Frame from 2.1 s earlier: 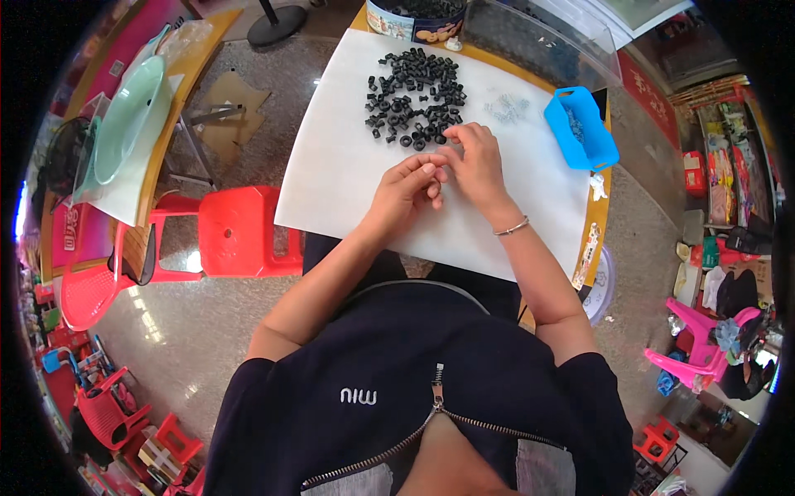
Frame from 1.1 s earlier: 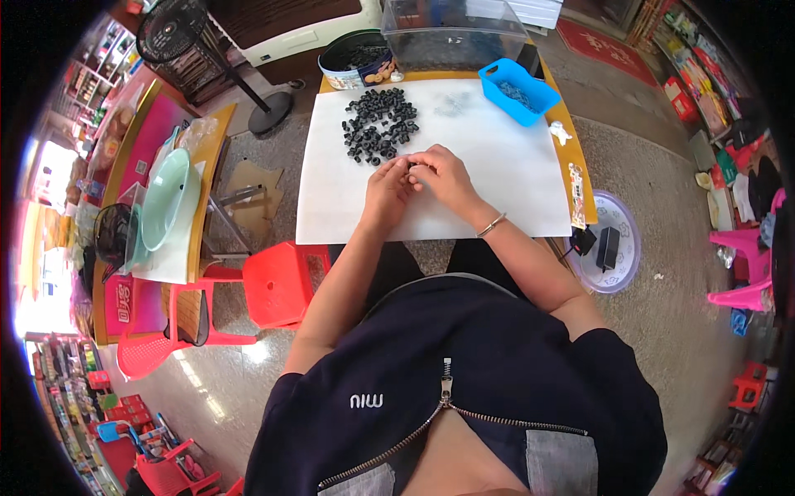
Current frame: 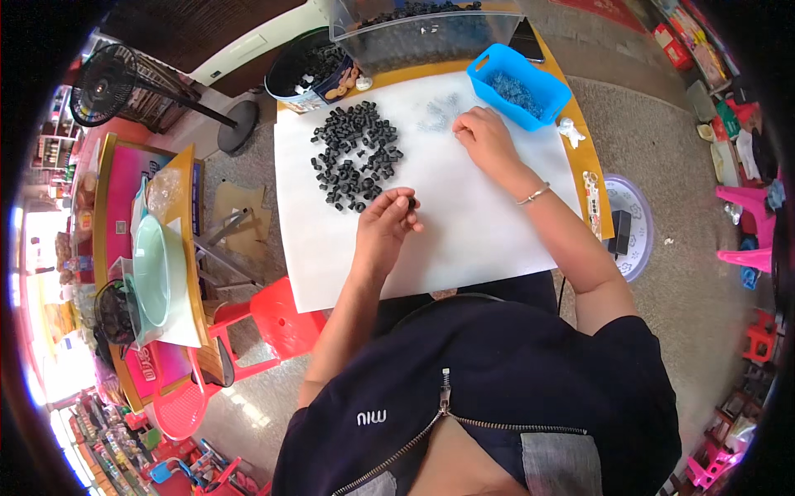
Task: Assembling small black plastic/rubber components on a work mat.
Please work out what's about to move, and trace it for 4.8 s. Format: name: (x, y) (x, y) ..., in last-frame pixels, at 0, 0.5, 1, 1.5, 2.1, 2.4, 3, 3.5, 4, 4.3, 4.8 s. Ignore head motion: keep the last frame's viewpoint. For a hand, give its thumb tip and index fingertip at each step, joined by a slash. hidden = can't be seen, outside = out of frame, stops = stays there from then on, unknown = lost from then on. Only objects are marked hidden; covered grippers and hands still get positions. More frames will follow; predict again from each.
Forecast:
black plastic cap: (411, 202) (420, 175) (421, 175) (431, 182) (417, 192) (417, 193) (423, 195) (410, 186) stops
tiny metal spring: hidden (459, 139) (420, 170) hidden hidden hidden hidden hidden hidden hidden hidden
small black plastic plunger: hidden hidden hidden hidden hidden hidden (404, 153) (415, 172) (413, 181) (410, 187) (410, 189)
left hand: (402, 199)/(411, 193) (413, 175)/(421, 166) (412, 177)/(419, 166) (422, 183)/(432, 172) (406, 194)/(417, 184) (406, 196)/(416, 184) (412, 199)/(423, 187) (399, 190)/(409, 179) (399, 189)/(411, 179) (400, 191)/(411, 182) (406, 191)/(417, 181)
right hand: (461, 131)/(461, 129) (467, 139)/(465, 134) (429, 167)/(428, 163) (434, 176)/(437, 173) (420, 192)/(418, 190) (426, 187)/(422, 182) (411, 153)/(410, 145) (421, 176)/(415, 168) (421, 182)/(412, 178) (420, 184)/(411, 179) (420, 188)/(406, 182)

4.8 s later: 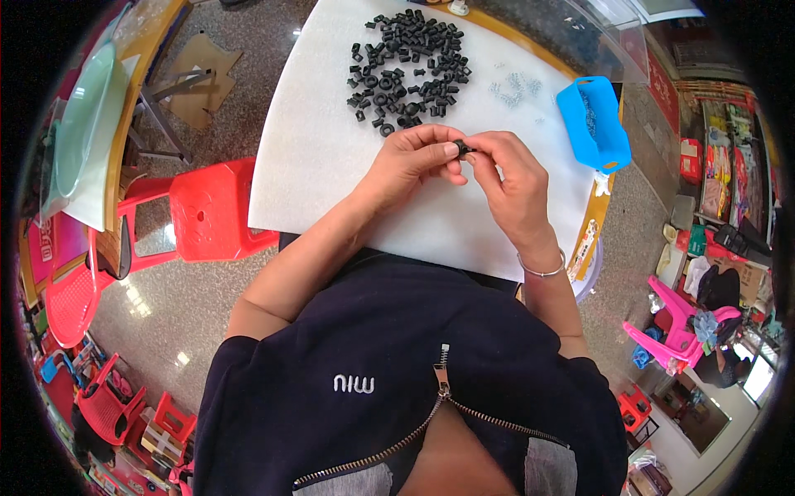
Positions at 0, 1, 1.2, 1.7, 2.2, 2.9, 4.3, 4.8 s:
left hand: (454, 144)/(464, 139) (462, 148)/(472, 147) (464, 156)/(472, 154) (455, 143)/(467, 149) (444, 133)/(460, 135) (438, 134)/(456, 130) (448, 144)/(459, 138) (451, 146)/(460, 141)

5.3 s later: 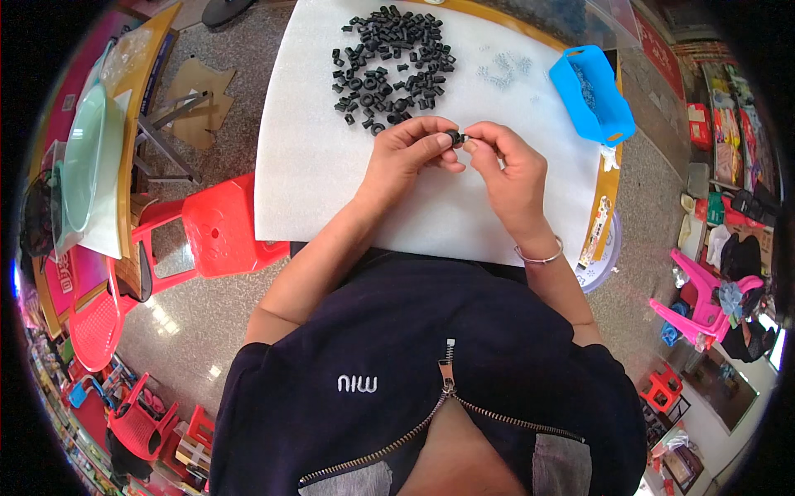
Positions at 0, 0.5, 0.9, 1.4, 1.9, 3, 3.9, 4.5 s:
left hand: (445, 138)/(452, 129) (444, 137)/(454, 128) (448, 141)/(457, 133) (456, 151)/(467, 150) (451, 138)/(466, 141) (435, 124)/(458, 127) (444, 137)/(455, 132) (440, 133)/(455, 128)
right hand: (474, 143)/(470, 132) (472, 143)/(469, 134) (466, 153)/(465, 137) (463, 166)/(465, 150) (463, 147)/(461, 127) (458, 142)/(452, 125) (470, 144)/(465, 133) (476, 140)/(468, 129)

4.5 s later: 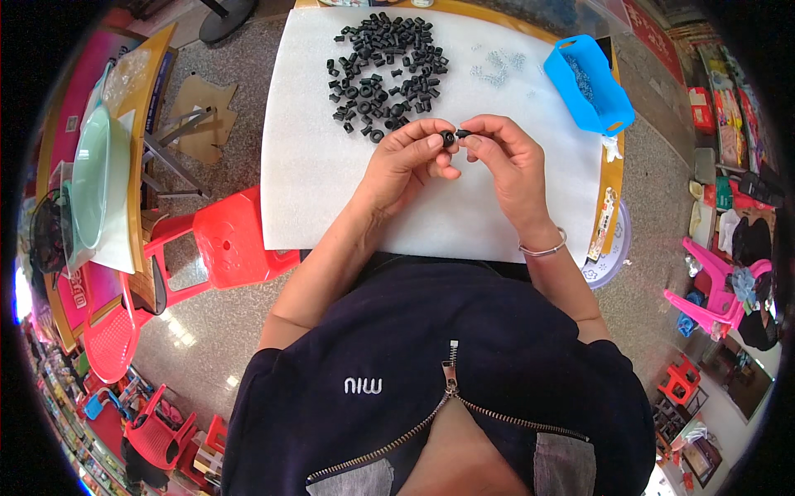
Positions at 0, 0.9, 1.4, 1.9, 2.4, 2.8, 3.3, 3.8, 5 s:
left hand: (437, 135)/(452, 129) (441, 137)/(451, 132) (444, 142)/(452, 135) (445, 140)/(453, 133) (446, 143)/(452, 136) (452, 145)/(459, 139) (445, 136)/(461, 140) (437, 139)/(451, 144) (434, 133)/(446, 125)
right hand: (472, 140)/(465, 129) (470, 143)/(463, 132) (468, 152)/(460, 139) (467, 148)/(463, 137) (471, 150)/(467, 137) (466, 157)/(464, 144) (465, 142)/(467, 125) (432, 126)/(424, 126) (466, 142)/(462, 130)

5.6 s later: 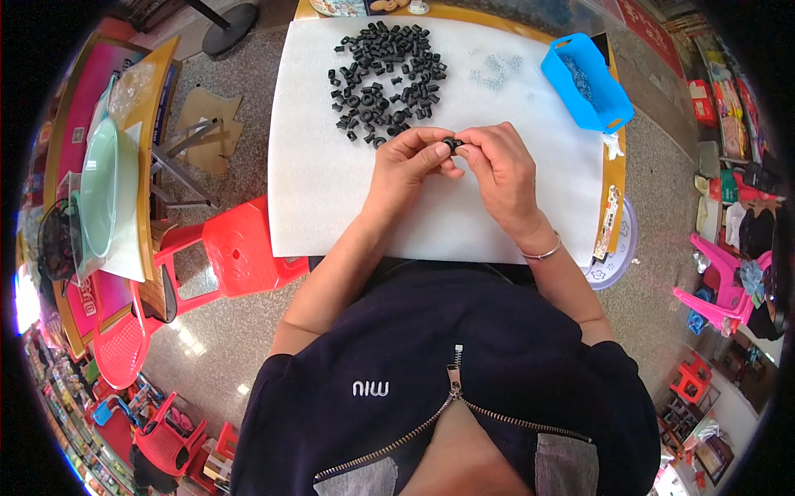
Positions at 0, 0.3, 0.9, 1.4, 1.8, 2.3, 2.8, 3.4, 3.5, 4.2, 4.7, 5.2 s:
small black plastic plunger: (457, 144) (455, 140) (455, 141) hidden hidden hidden (457, 141) (462, 137) (463, 138) (468, 134) (473, 133) (463, 136)
left hand: (443, 146)/(450, 137) (441, 142)/(448, 133) (441, 143)/(448, 132) (441, 139)/(455, 134) (426, 131)/(443, 131) (429, 133)/(455, 133) (440, 143)/(452, 133) stops
right hand: (468, 146)/(466, 139) (464, 144)/(462, 136) (465, 149)/(464, 137) (460, 155)/(450, 135) (445, 144)/(433, 127) (453, 151)/(443, 130) (465, 145)/(456, 129) (472, 144)/(462, 132) (472, 144)/(463, 132) (479, 141)/(474, 130) (482, 144)/(473, 128) (475, 141)/(469, 132)

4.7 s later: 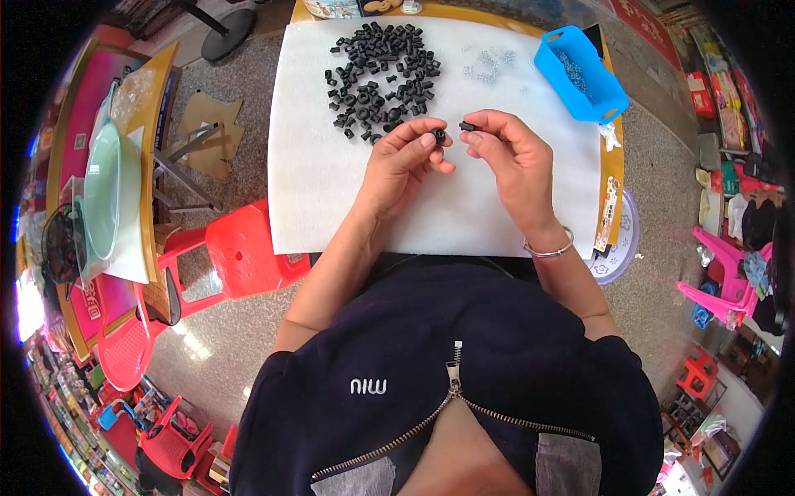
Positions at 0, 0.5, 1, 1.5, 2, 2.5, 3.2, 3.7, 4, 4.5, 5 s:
small black plastic plunger: (467, 126) (458, 130) (453, 136) (451, 140) (450, 144) hidden hidden hidden hidden hidden hidden
black plastic cap: hidden hidden hidden hidden hidden hidden hidden hidden hidden (398, 112) (418, 123)
left hand: (428, 136)/(441, 124) (432, 137)/(442, 126) (436, 140)/(444, 128) (440, 144)/(445, 133) (438, 143)/(445, 135) (448, 147)/(451, 135) (435, 141)/(445, 141) (418, 128)/(447, 132) (442, 152)/(473, 143) (459, 192)/(489, 182) (394, 148)/(409, 145)
right hand: (476, 137)/(467, 121) (470, 135)/(464, 125) (465, 137)/(459, 129) (459, 143)/(459, 134) (456, 152)/(454, 138) (456, 156)/(455, 147) (426, 136)/(419, 121) (445, 141)/(437, 125) outside (413, 113)/(398, 101) (429, 130)/(424, 118)

